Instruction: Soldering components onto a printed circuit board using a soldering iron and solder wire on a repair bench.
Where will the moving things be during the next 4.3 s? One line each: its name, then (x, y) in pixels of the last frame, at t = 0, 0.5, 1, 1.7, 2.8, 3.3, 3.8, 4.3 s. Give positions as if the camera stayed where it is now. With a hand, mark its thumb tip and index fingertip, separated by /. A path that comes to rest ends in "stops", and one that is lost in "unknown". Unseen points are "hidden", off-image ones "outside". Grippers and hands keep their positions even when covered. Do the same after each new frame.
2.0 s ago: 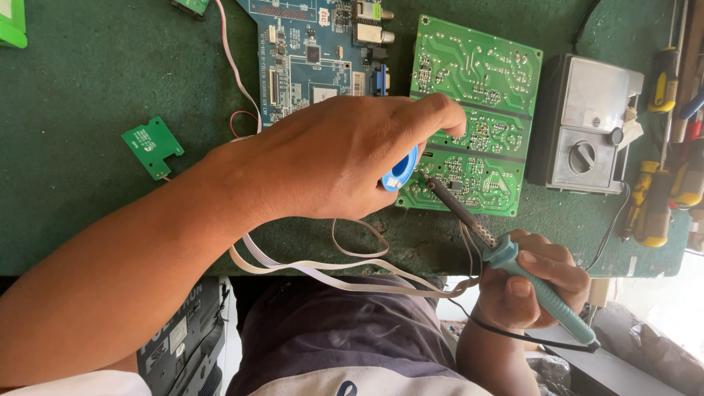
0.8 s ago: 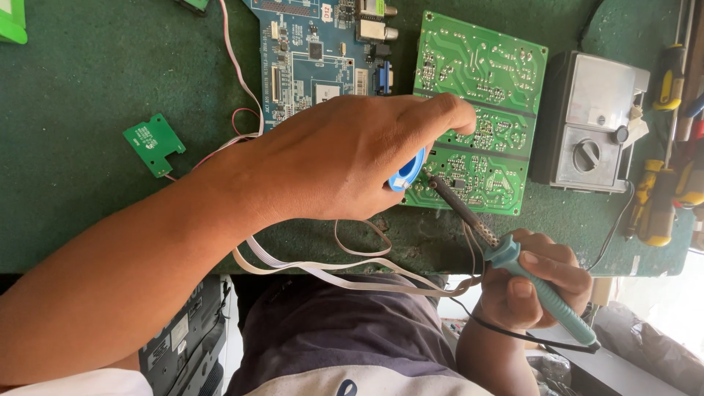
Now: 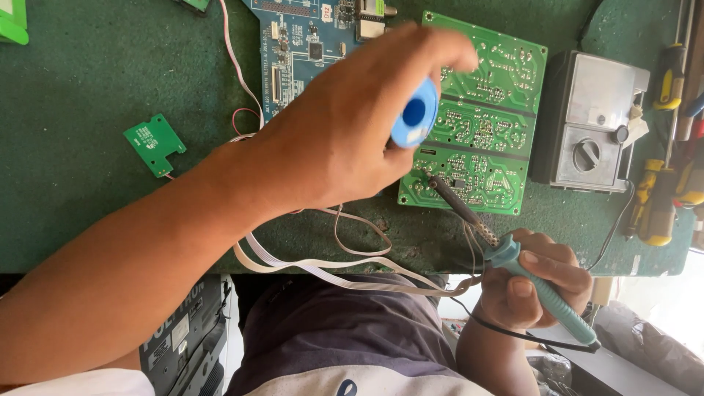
soldering iron with teal handle: (505, 254) (508, 255) (505, 253) (502, 252) (532, 255) (522, 256) (513, 255) (510, 253)
blue spool of solder wire: (414, 114) (417, 61) (396, 86) (398, 93) (405, 104) (415, 148) (417, 158) (416, 162)
left hand: (405, 144)/(465, 71) (440, 100)/outside (406, 123)/(440, 29) (409, 128)/(446, 42) (406, 143)/(455, 47) (413, 179)/(473, 110) (405, 185)/(473, 120) (404, 186)/(470, 127)
right hand: (526, 279)/(530, 265) (530, 279)/(536, 267) (526, 277)/(531, 264) (523, 279)/(527, 261) (553, 284)/(559, 269) (545, 282)/(549, 270) (533, 280)/(537, 266) (529, 280)/(533, 264)

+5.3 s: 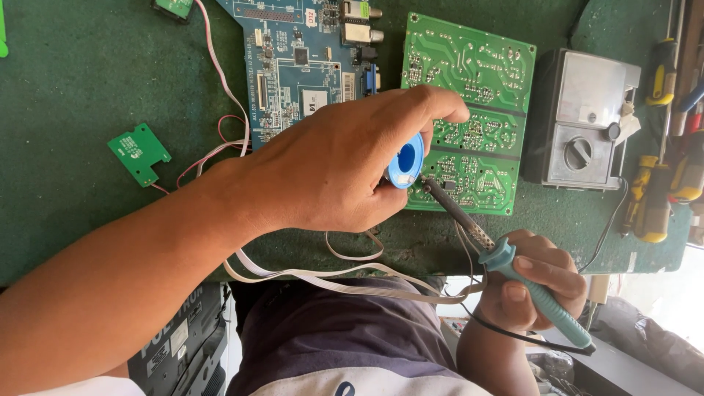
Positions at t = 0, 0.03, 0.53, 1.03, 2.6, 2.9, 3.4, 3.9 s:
soldering iron with teal handle: (499, 257) (500, 258) (501, 258) (615, 259) outside outside outside outside
blue spool of solder wire: (404, 161) (404, 161) (405, 160) (397, 109) hidden (386, 87) (371, 41) (391, 86)
left hand: (398, 189)/(456, 119) (397, 189)/(456, 120) (400, 188)/(459, 118) (407, 146)/(445, 28) unknown
right hand: (520, 285)/(523, 268) (520, 284)/(523, 268) (520, 286)/(525, 270) (622, 300)/(641, 275) (639, 191)/(703, 183) outside outside outside

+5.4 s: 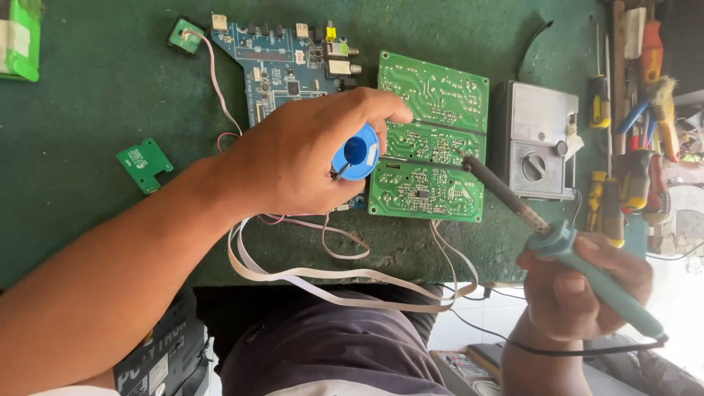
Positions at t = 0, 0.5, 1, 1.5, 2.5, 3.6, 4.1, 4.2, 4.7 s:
soldering iron with teal handle: (556, 242) (514, 239) (496, 239) (484, 248) stops
blue spool of solder wire: (354, 152) (356, 163) (358, 179) stops
left hand: (358, 177)/(400, 120) (352, 182)/(403, 131) (352, 198)/(405, 149) stops
right hand: (574, 277)/(584, 248) (540, 269)/(538, 249) (526, 266)/(520, 245) (513, 263)/(507, 253) stops

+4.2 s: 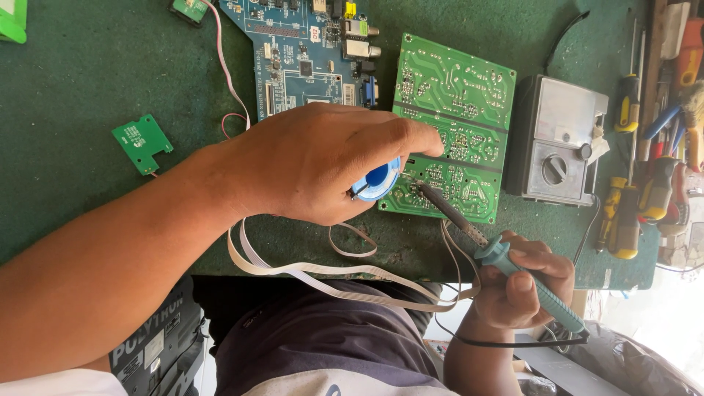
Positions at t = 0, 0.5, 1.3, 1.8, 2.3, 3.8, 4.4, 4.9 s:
soldering iron with teal handle: (495, 254) (495, 253) (532, 251) (534, 251) (507, 266) (485, 267) stops
blue spool of solder wire: (375, 178) (376, 179) (379, 163) (380, 170) (377, 176) stops
left hand: (365, 192)/(428, 150) (366, 194)/(427, 152) (379, 185)/(432, 136) (374, 196)/(434, 141) (368, 198)/(432, 144) (368, 196)/(429, 150) stops
right hand: (525, 275)/(517, 260) (526, 274)/(518, 260) (564, 276)/(560, 261) (553, 282)/(558, 262) (533, 291)/(532, 275) (514, 287)/(509, 274) stops

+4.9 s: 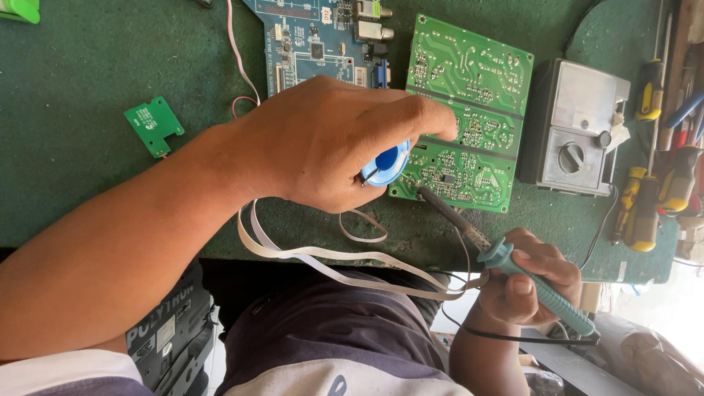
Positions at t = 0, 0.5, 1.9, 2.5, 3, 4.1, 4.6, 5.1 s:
soldering iron with teal handle: (497, 255) (512, 259) (501, 258) (501, 258) (501, 259) (500, 258) (506, 261) (522, 262)
left hand: (377, 176)/(442, 131) (380, 172)/(443, 125) (381, 188)/(443, 139) stops
right hand: (525, 275)/(521, 263) (541, 282)/(536, 265) (529, 277)/(524, 265) (528, 279)/(525, 266) (528, 278)/(523, 266) (529, 278)/(524, 267) (534, 282)/(529, 269) (551, 287)/(543, 272)

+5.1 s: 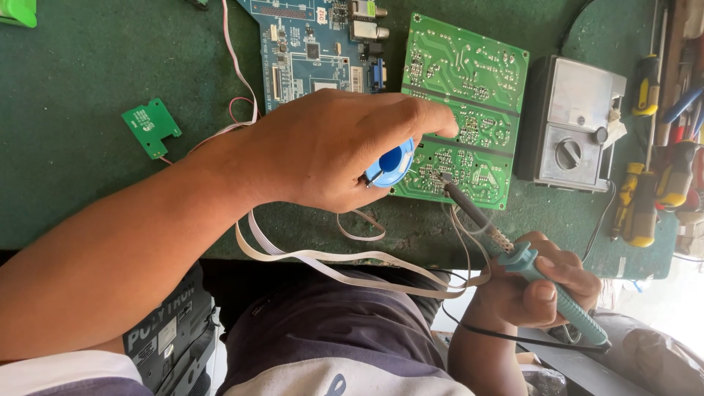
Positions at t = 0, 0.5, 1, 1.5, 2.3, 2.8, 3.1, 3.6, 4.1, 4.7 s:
soldering iron with teal handle: (519, 259) (508, 259) (505, 257) (504, 257) (502, 256) (502, 257) (502, 257) (502, 257) (503, 257) (520, 258)
right hand: (549, 283)/(541, 268) (537, 279)/(532, 268) (535, 280)/(532, 266) (532, 278)/(529, 265) (530, 277)/(527, 266) (530, 277)/(528, 266) (530, 278)/(528, 266) (529, 277)/(527, 266) (531, 278)/(527, 266) (550, 283)/(542, 267)

